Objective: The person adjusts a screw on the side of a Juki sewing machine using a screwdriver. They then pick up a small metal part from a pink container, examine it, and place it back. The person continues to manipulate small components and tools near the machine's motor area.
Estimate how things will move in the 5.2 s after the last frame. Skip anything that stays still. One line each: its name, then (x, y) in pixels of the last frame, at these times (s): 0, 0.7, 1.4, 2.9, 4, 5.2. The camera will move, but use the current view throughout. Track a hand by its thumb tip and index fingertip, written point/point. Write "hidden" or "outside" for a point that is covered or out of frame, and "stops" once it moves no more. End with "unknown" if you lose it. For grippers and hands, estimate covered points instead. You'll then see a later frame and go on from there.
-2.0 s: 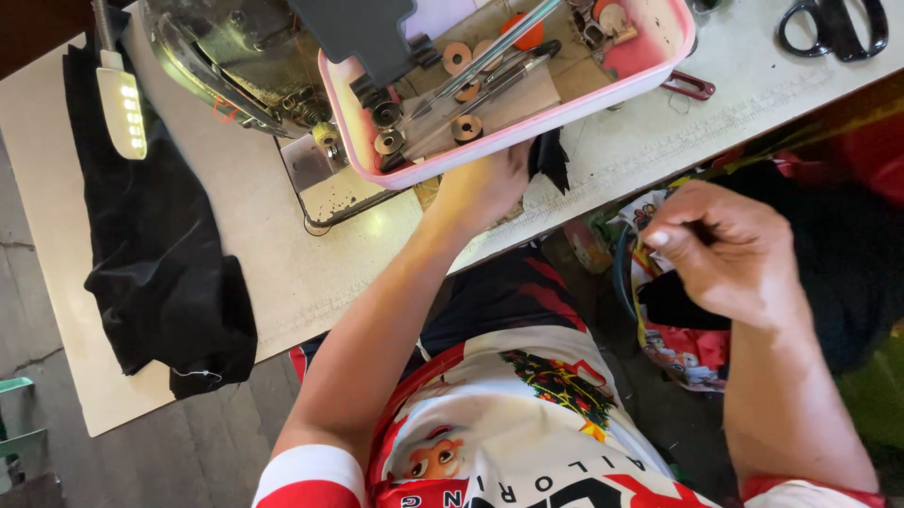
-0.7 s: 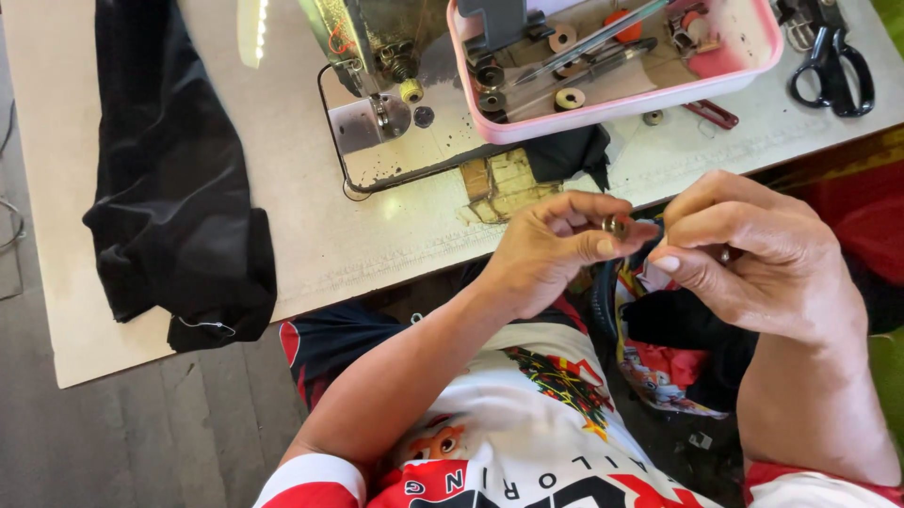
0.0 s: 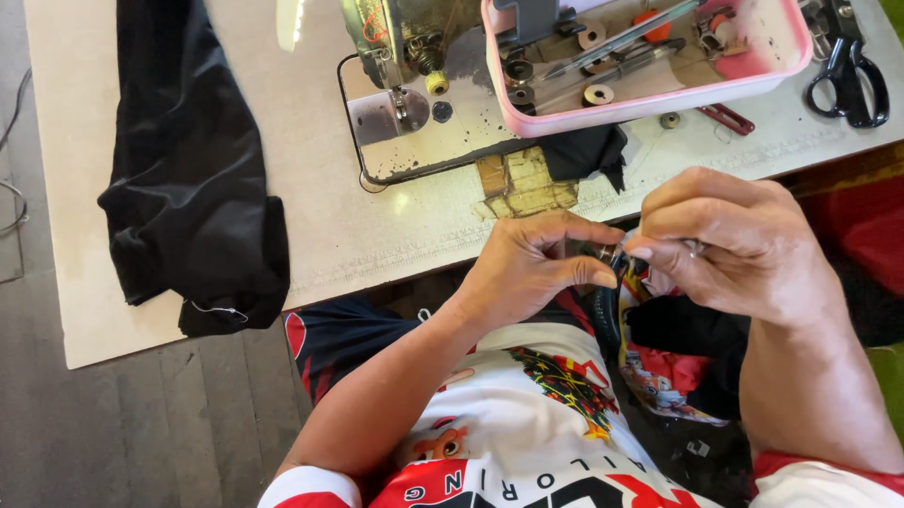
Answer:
small metal bobbin: (613, 257) (593, 235) (652, 262) (634, 219) (607, 195) (595, 211)
small thin metal screwdriver: (689, 246) hidden hidden (640, 207) hidden hidden
left hand: (614, 281)/(616, 239) (603, 255)/(594, 222) (651, 278)/(660, 245) (645, 230)/(643, 199) (618, 196)/(619, 179) (617, 220)/(611, 183)
right hand: (635, 251)/(640, 241) (620, 266)/(624, 269) (670, 222)/(667, 231) (669, 202)/(620, 188) (631, 225)/(629, 237) (605, 219)/(602, 237)

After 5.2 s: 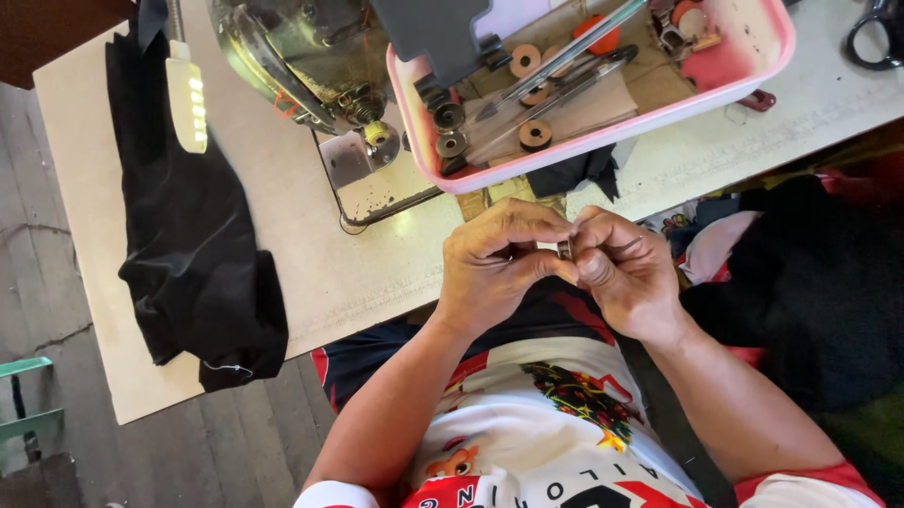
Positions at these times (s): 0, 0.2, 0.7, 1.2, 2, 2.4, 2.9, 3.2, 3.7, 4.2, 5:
small metal bobbin: (565, 248) (573, 244) (580, 231) (627, 204) outside outside outside outside outside outside outside
small thin metal screwdriver: hidden hidden hidden (655, 207) outside outside outside outside outside outside outside
left hand: (581, 266)/(570, 226) (587, 256)/(575, 222) (588, 242)/(584, 210) (629, 220)/(630, 189) outside outside (805, 60)/(811, 91) (799, 73)/(805, 105) (797, 73)/(802, 105) (806, 86)/(798, 123) (887, 114)/(852, 162)
right hand: (583, 251)/(585, 267) (586, 244)/(590, 257) (599, 192)/(611, 207) (686, 206)/(666, 204) outside outside outside outside outside outside outside

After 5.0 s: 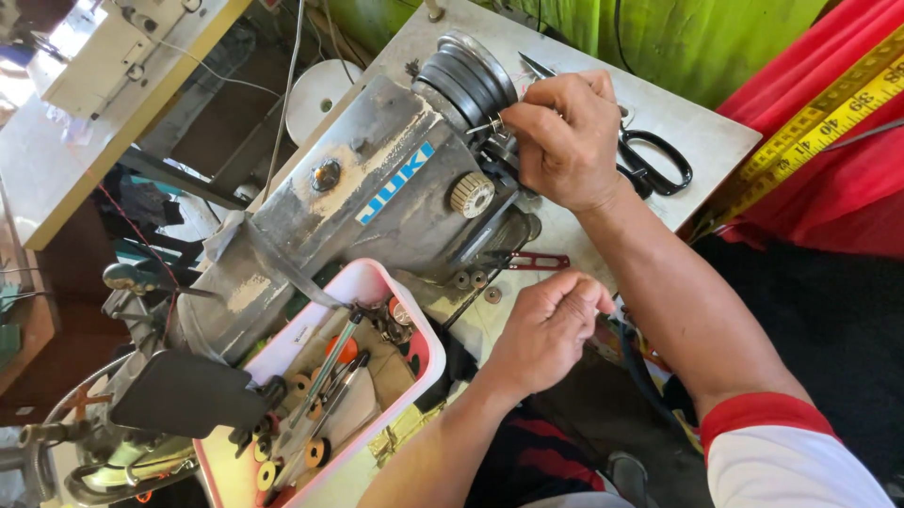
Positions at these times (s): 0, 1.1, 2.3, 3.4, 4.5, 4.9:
left hand: (595, 284)/(606, 317) (561, 298)/(577, 326) (560, 290)/(578, 305) (557, 291)/(575, 304) (554, 290)/(572, 300) (546, 279)/(571, 284)

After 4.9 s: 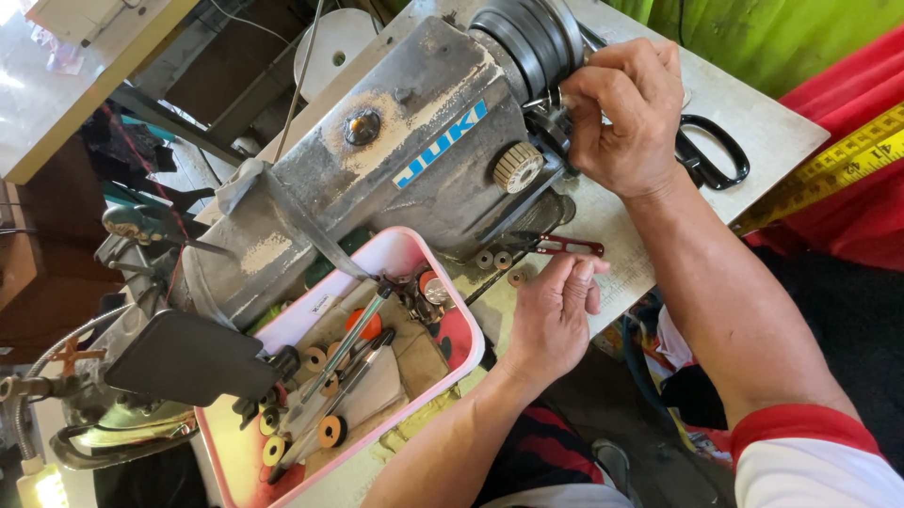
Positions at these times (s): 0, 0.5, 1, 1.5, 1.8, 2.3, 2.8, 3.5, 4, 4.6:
left hand: (583, 263)/(606, 271) (582, 268)/(588, 227) (581, 271)/(576, 223) (581, 273)/(578, 226) (580, 274)/(579, 225) (583, 274)/(582, 228) (583, 282)/(592, 238) stops

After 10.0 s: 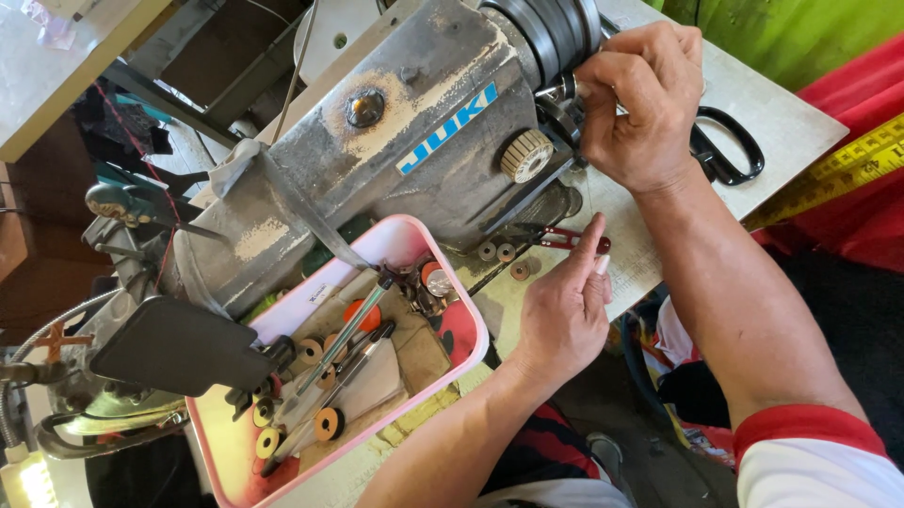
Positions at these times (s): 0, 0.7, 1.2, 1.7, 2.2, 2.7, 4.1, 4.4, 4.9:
small metal bobbin: (569, 86) (570, 85) (571, 85) (573, 79) (613, 124) (629, 403) outside outside (122, 502)
small thin metal screwdriver: (557, 89) (557, 89) (558, 90) (559, 85) (573, 196) (601, 408) outside (479, 488) hidden
left hand: (598, 267)/(602, 217) (600, 266)/(602, 221) (598, 270)/(601, 224) (599, 272)/(602, 226) (593, 313)/(598, 265) outside outside outside (116, 506)/(105, 490)
right hand: (598, 63)/(585, 76) (596, 60)/(586, 74) (597, 61)/(586, 76) (602, 56)/(591, 67) (647, 97)/(634, 120) (661, 387)/(665, 376) (416, 504)/outside (470, 473)/(451, 462) (502, 421)/(499, 432)

